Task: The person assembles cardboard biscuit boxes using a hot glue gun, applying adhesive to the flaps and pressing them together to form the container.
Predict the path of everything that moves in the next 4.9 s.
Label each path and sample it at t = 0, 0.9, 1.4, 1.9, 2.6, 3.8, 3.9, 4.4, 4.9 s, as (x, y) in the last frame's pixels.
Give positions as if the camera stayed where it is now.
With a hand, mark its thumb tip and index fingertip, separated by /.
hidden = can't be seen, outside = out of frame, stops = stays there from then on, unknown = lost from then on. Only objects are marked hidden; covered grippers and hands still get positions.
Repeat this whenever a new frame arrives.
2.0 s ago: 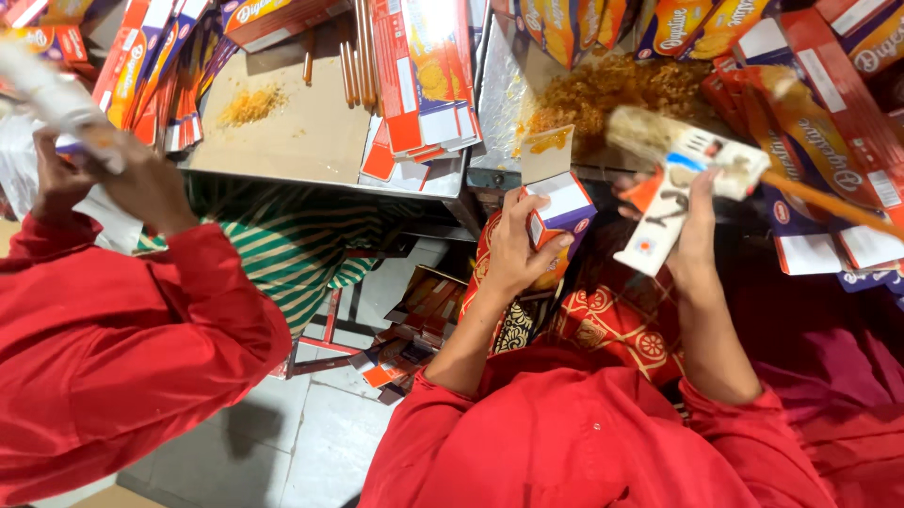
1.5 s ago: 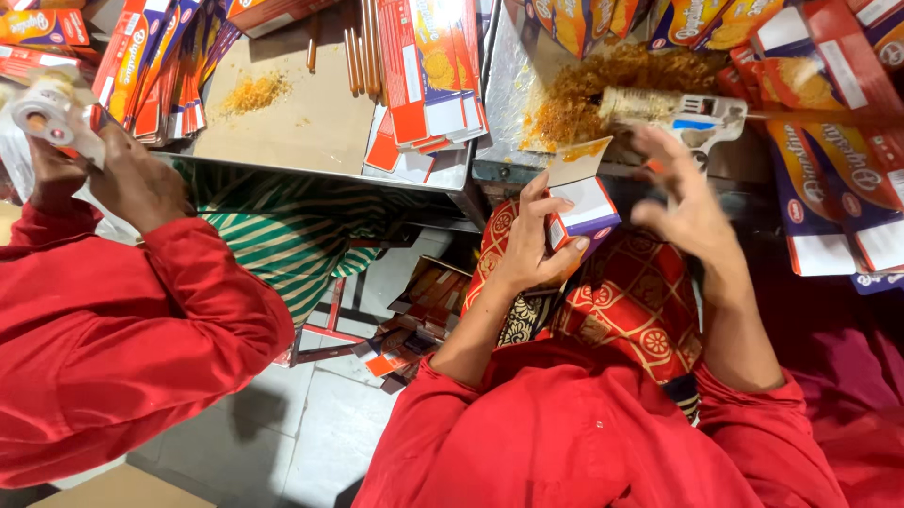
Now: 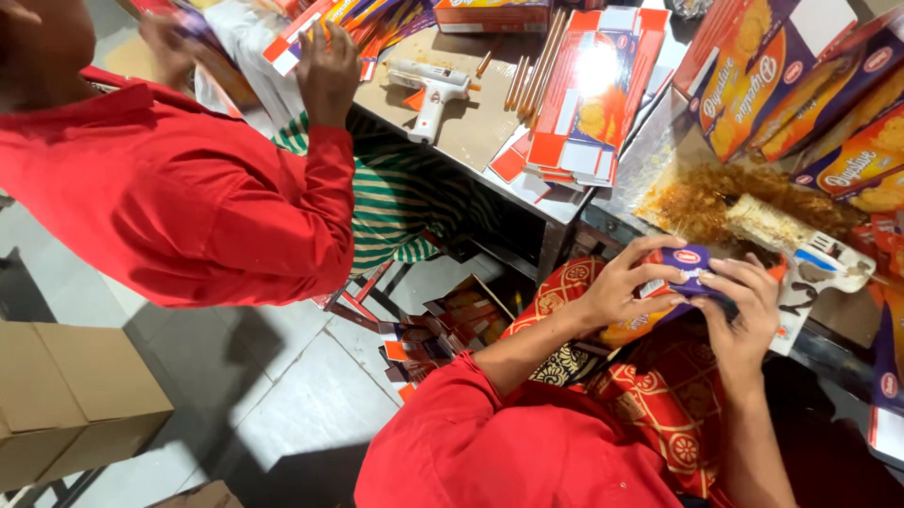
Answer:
Digestive biscuit box: (661, 286) (669, 286) (675, 307) hidden hidden hidden hidden hidden hidden
Digestive biscuit box: (593, 96) (593, 96) (593, 96) (593, 96) (593, 96) (665, 286) (680, 296) (713, 331) (718, 410)
left hand: (676, 302)/(680, 275) (676, 305)/(680, 280) (660, 319)/(648, 257) (632, 268)/(622, 243) (635, 264)/(633, 270) (634, 308)/(638, 269) (640, 310)/(646, 285) (659, 335)/(678, 318) (616, 439)/(703, 373)
right hand: (690, 294)/(707, 277) (701, 294)/(751, 292) (679, 340)/(724, 282) outside (883, 361)/(894, 355) (692, 306)/(733, 279) (734, 312)/(806, 292) (792, 351)/(798, 329) (757, 459)/(775, 453)

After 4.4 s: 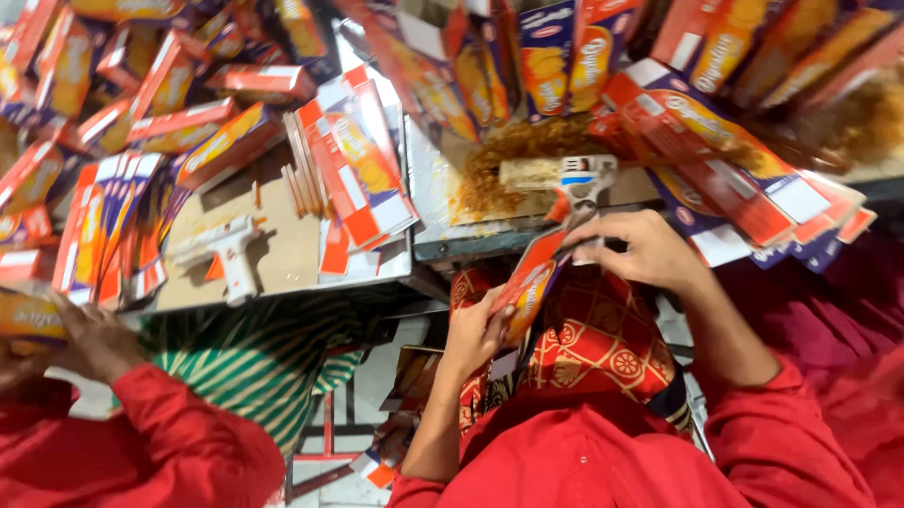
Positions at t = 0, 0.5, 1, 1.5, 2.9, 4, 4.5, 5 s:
white hot glue gun marked 2: (568, 176) (568, 176) (568, 176) (568, 176) (561, 201) (548, 258) (570, 193) (547, 163)
Digestive biscuit box: (534, 282) (574, 341) (547, 284) (542, 274) (452, 270) (483, 270) (475, 267) (493, 270)
left hand: (511, 310)/(513, 287) (539, 420)/(556, 314) (531, 310)/(500, 241) (559, 309)/(523, 263) (477, 276)/(426, 258) (508, 279)/(466, 251) (489, 280)/(451, 255) (497, 289)/(473, 259)
right hand: (578, 262)/(571, 242) (622, 354)/(629, 339) (575, 266)/(576, 260) (563, 258)/(555, 238) (566, 204)/(541, 204) (544, 280)/(533, 275) (587, 196)/(553, 196) (537, 246)/(538, 204)

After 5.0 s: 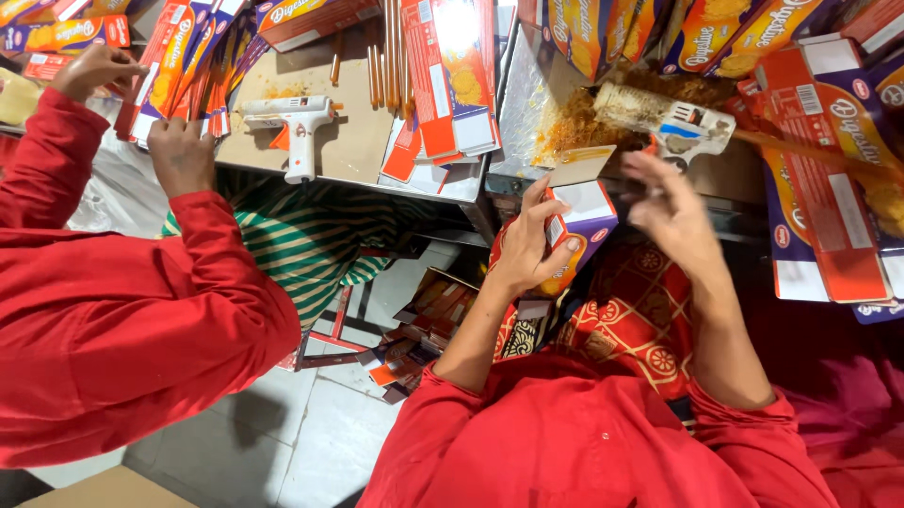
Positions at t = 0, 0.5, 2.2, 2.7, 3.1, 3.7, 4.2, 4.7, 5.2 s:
Digestive biscuit box: (451, 73) (451, 73) (451, 73) (451, 73) (451, 73) (432, 41) (594, 152) (608, 197) (621, 216)
left hand: (576, 240)/(561, 201) (570, 228)/(538, 203) (606, 251)/(607, 274) (533, 171)/(537, 167) (423, 95)/(404, 76) (426, 75)/(392, 72) (550, 226)/(535, 188) (561, 238)/(562, 207) (552, 258)/(560, 225)
right hand: (633, 206)/(649, 158) (587, 229)/(586, 199) outside (739, 186)/(758, 151) unknown

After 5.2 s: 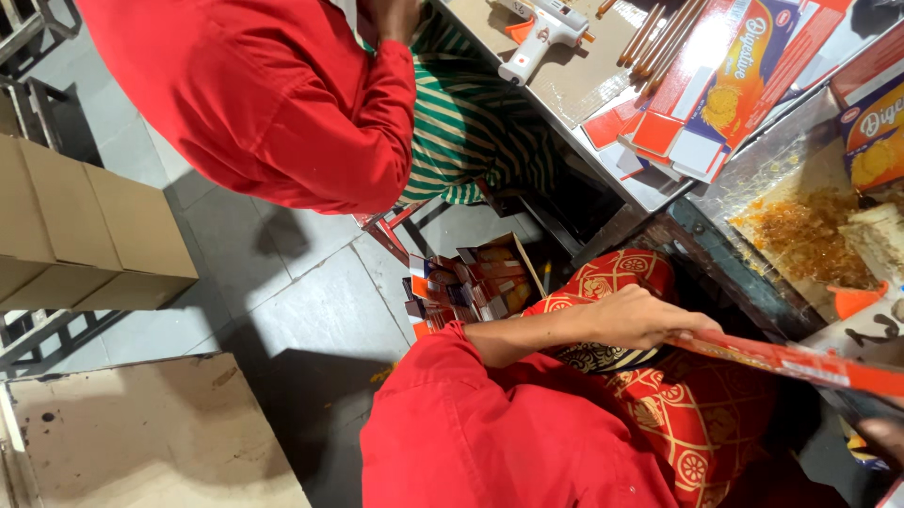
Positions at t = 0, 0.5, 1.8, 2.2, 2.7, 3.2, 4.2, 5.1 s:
white hot glue gun marked 2: (879, 282) (879, 282) (879, 282) (879, 282) (879, 282) (899, 313) (848, 412) outside
Digestive biscuit box: (784, 364) (754, 438) (732, 360) (735, 363) (685, 290) (689, 287) (723, 316) (729, 320)
left hand: (682, 343)/(719, 325) (647, 450)/(748, 398) (726, 393)/(762, 338) (730, 408)/(766, 346) (722, 331)/(722, 275) (723, 321)/(714, 262) (741, 358)/(745, 303) (737, 343)/(753, 296)

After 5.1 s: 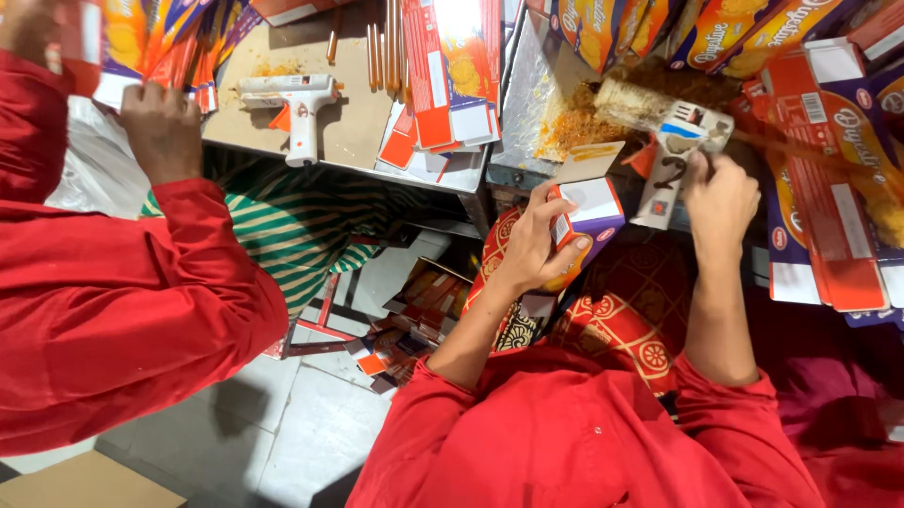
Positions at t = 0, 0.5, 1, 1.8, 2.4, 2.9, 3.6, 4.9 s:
Digestive biscuit box: (585, 214) (583, 231) (592, 232) hidden hidden hidden hidden hidden
Digestive biscuit box: (452, 68) (452, 68) (452, 68) (452, 68) (434, 58) (579, 165) (666, 220) (798, 364)
left hand: (587, 240)/(567, 199) (589, 247)/(564, 212) (595, 251)/(585, 205) (454, 91)/(409, 72) (439, 74)/(414, 74) (538, 219)/(538, 181) (545, 248)/(553, 228) (561, 293)/(543, 220)
right hand: (678, 165)/(691, 159) (598, 247)/(603, 217) (593, 258)/(620, 201) (738, 262)/(771, 242) (679, 250)/(688, 231) (694, 226)/(677, 241) (706, 218)/(707, 194) (657, 303)/(669, 278)

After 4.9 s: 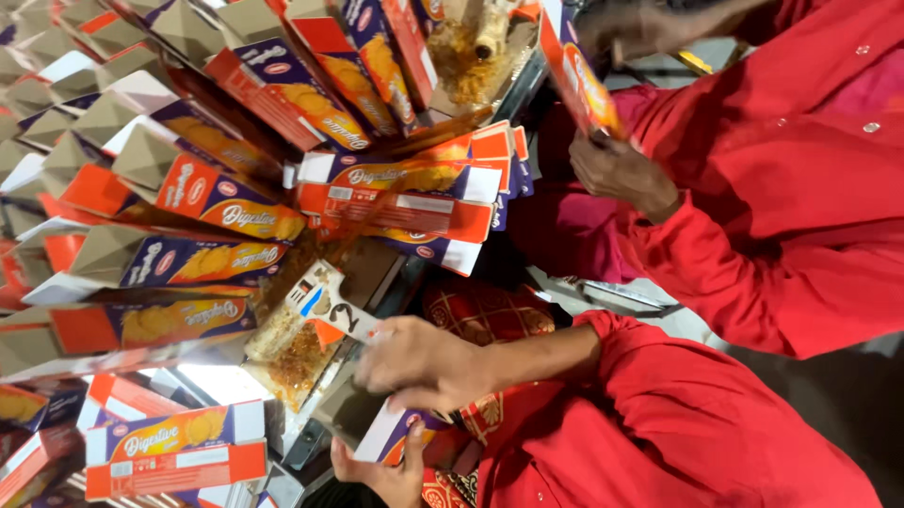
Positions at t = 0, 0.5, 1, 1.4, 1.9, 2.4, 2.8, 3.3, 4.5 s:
white hot glue gun marked 2: (308, 310) (308, 310) (308, 310) (308, 310) (308, 310) (308, 310) (308, 310) (315, 299) (328, 304)
Digestive biscuit box: (393, 430) (402, 382) (403, 377) (393, 367) (394, 385) (397, 379) (379, 416) (360, 450) (334, 459)
left hand: (417, 419)/(337, 431) (437, 407)/(374, 423) (446, 398)/(404, 403) (443, 387)/(399, 394) (435, 405)/(417, 405) (435, 400)/(426, 404) (411, 430)/(348, 451) (357, 450)/(297, 486) (355, 441)/(306, 486)
right hand: (397, 410)/(381, 392) (392, 390)/(381, 362) (393, 329)/(376, 296) (423, 213)/(394, 195) (409, 341)/(425, 373) (406, 358)/(409, 382) (410, 351)/(405, 351) (382, 333)/(371, 304) (331, 338)/(322, 325)

